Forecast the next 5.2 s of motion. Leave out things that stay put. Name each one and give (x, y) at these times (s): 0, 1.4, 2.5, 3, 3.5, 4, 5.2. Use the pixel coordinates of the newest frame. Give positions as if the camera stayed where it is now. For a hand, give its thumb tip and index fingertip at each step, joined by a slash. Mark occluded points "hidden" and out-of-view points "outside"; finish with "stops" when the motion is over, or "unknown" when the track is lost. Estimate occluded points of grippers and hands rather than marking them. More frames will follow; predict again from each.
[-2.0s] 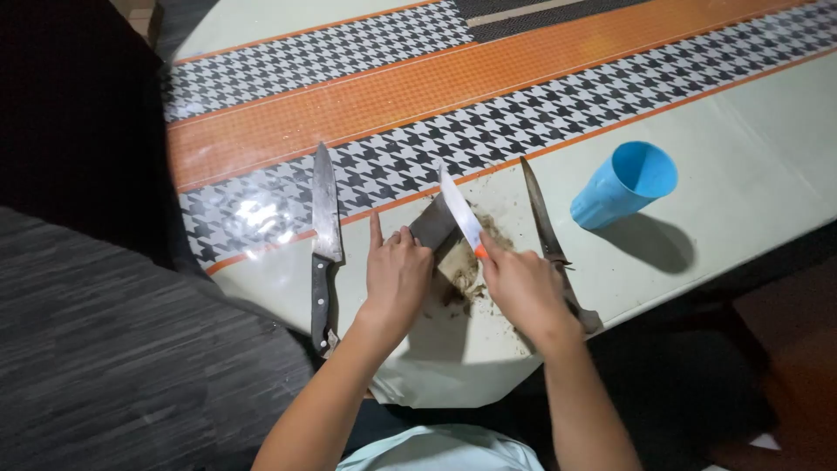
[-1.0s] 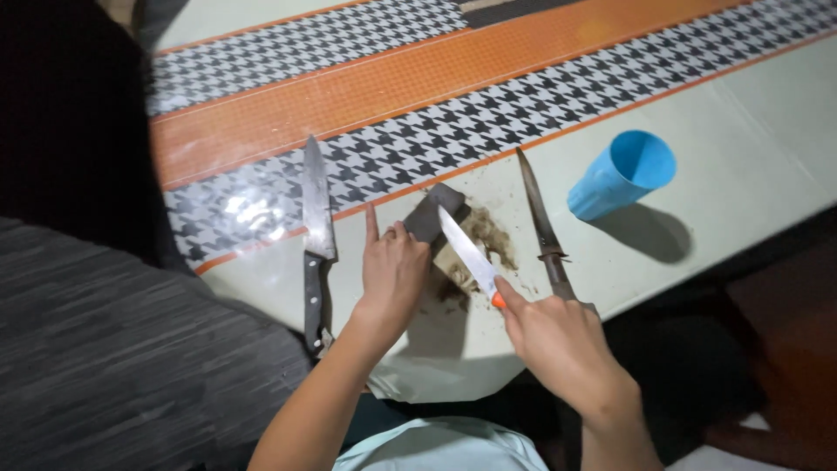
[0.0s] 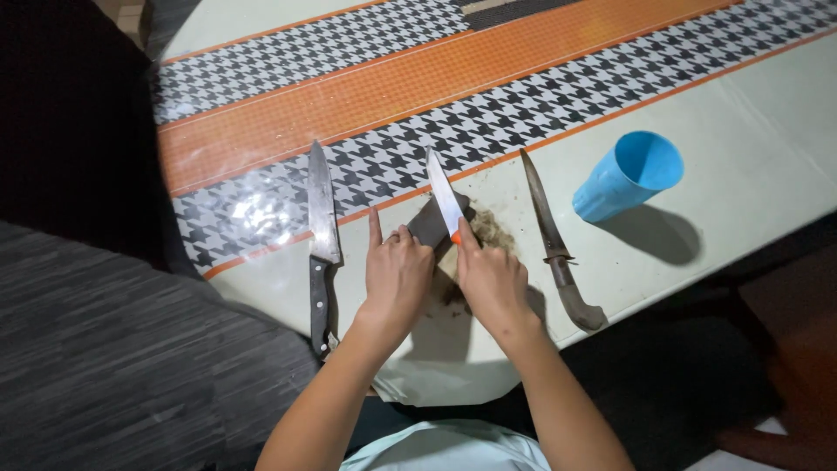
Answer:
orange-handled knife: (452, 224) (486, 277) (464, 240) (500, 281) (482, 269) (490, 282) (456, 232)
left hand: (408, 252)/(410, 248) (405, 255)/(412, 271) (409, 255)/(414, 252) (409, 254)/(413, 275) (408, 251)/(411, 268) (406, 255)/(412, 270) (410, 254)/(413, 252)
right hand: (462, 251)/(460, 223) (507, 314)/(495, 276) (477, 268)/(469, 243) (526, 322)/(515, 289) (519, 317)/(493, 278) (528, 327)/(497, 287) (463, 269)/(457, 240)

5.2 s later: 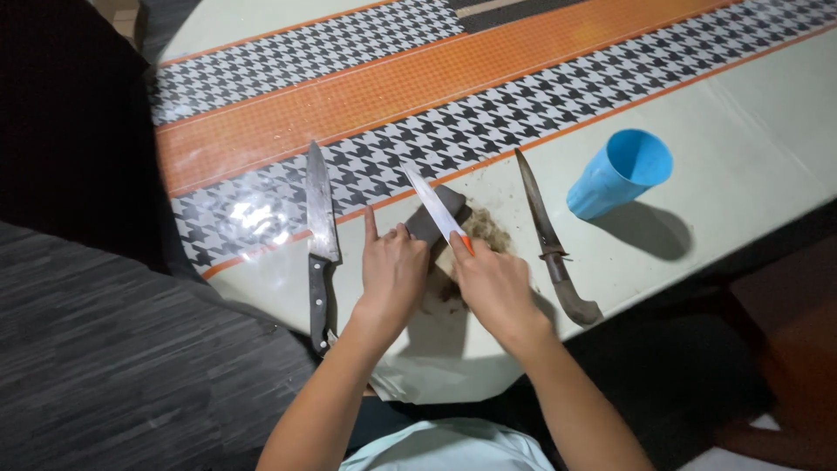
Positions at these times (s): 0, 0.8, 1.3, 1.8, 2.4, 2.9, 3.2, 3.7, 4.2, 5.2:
orange-handled knife: (452, 230) (483, 263) (460, 232) (460, 231) (522, 259) (473, 245) (492, 275) (473, 243) (475, 246) (456, 225)
left hand: (407, 252)/(411, 250) (401, 253)/(409, 272) (406, 253)/(411, 252) (405, 253)/(411, 254) (400, 253)/(408, 273) (401, 253)/(408, 254) stops
right hand: (459, 266)/(453, 238) (505, 299)/(488, 265) (473, 271)/(462, 240) (470, 272)/(462, 243) (554, 301)/(538, 261) (487, 277)/(478, 253) (514, 308)/(502, 283) (479, 272)/(473, 250) (487, 271)/(477, 257) (462, 248)/(455, 231)

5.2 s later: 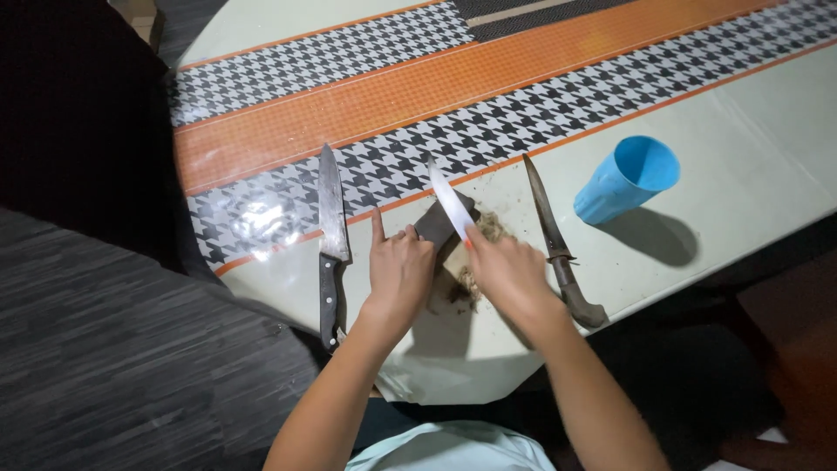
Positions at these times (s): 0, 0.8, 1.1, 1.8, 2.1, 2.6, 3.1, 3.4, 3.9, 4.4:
orange-handled knife: (464, 228) (367, 249) (350, 248) stops
brown-handled dagger-style knife: (556, 245) (556, 245) (557, 251) (532, 313) (510, 305) (506, 302) (515, 266) (477, 265) (470, 271) (465, 272)
left hand: (416, 248)/(417, 252) (365, 231)/(358, 238) (345, 238)/(324, 217) (471, 315)/(470, 270) (483, 301)/(485, 258) (474, 295)/(484, 257) (407, 257)/(411, 232) (424, 270)/(414, 236) (414, 264)/(416, 237) (415, 267)/(415, 255)
right hand: (470, 250)/(463, 234) (541, 267)/(575, 235) (559, 273)/(566, 245) (539, 340)/(541, 304) (512, 334)/(516, 299) (505, 336)/(515, 301) (538, 315)/(522, 278) (487, 295)/(475, 269) (481, 299)/(469, 274) (479, 304)/(469, 270)

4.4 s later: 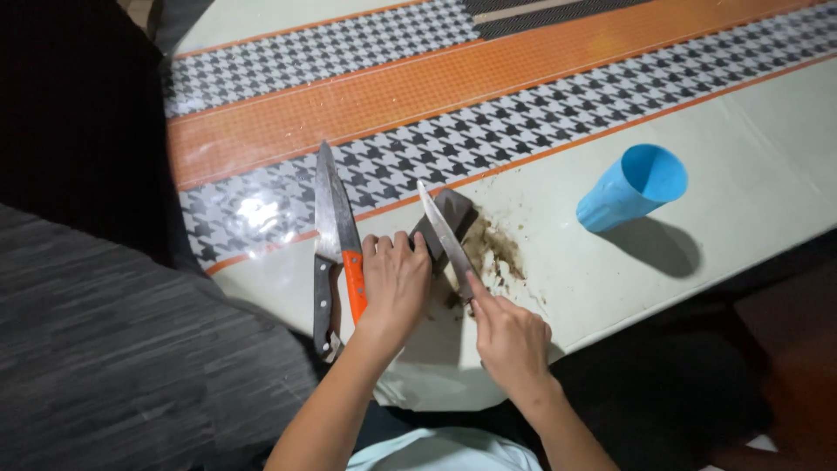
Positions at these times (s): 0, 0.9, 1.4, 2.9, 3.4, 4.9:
brown-handled dagger-style knife: (466, 275) (468, 224) (477, 256) (500, 306) (506, 310) (454, 249)
left hand: (414, 267)/(415, 255) (415, 268)/(421, 247) (417, 267)/(420, 251) (400, 265)/(411, 265) (403, 263)/(410, 264) (422, 252)/(423, 253)
right hand: (478, 308)/(470, 273) (476, 239)/(477, 223) (491, 277)/(479, 252) (524, 346)/(507, 307) (536, 356)/(514, 313) (462, 285)/(460, 258)

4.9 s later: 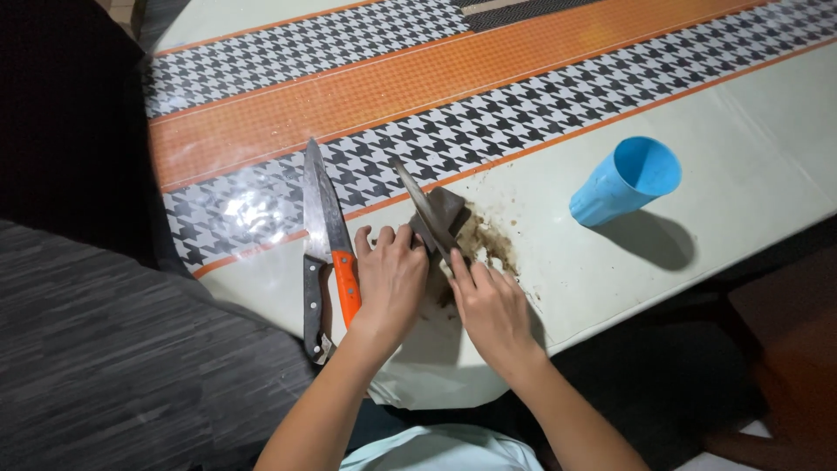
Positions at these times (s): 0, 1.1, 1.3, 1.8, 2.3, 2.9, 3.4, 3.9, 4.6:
brown-handled dagger-style knife: (446, 245) (446, 231) (458, 259) (447, 238) (445, 230) (453, 239) (456, 245) (468, 257) (469, 261)
left hand: (413, 248)/(415, 250) (414, 244)/(412, 250) (413, 248)/(412, 253) (413, 250)/(414, 250) (414, 248)/(417, 245) (413, 249)/(416, 248) (412, 248)/(416, 248) (434, 258)/(445, 232) (444, 239)/(448, 214)
right hand: (454, 282)/(452, 254) (453, 262)/(449, 237) (468, 297)/(464, 271) (458, 275)/(452, 247) (452, 262)/(447, 234) (464, 271)/(455, 245) (463, 278)/(457, 250) (479, 303)/(465, 267) (484, 304)/(468, 271)

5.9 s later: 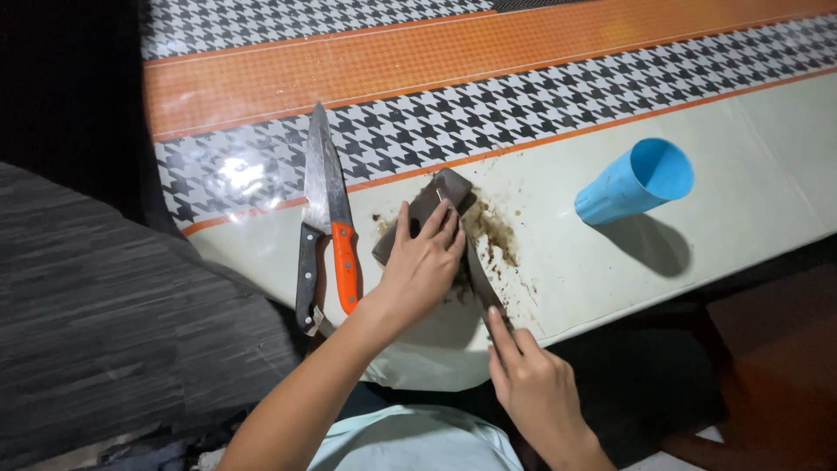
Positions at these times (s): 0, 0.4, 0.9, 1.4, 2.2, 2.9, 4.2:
left hand: (448, 258)/(464, 229) (442, 250)/(459, 213) (440, 245)/(461, 213) (442, 238)/(457, 205) (454, 258)/(463, 223) (449, 243)/(473, 208) (452, 220)/(481, 206)
right hand: (491, 351)/(490, 311) (489, 346)/(488, 306) (493, 346)/(491, 306) (492, 340)/(489, 298) (528, 338)/(519, 301) (528, 332)/(514, 293) (525, 325)/(511, 284)

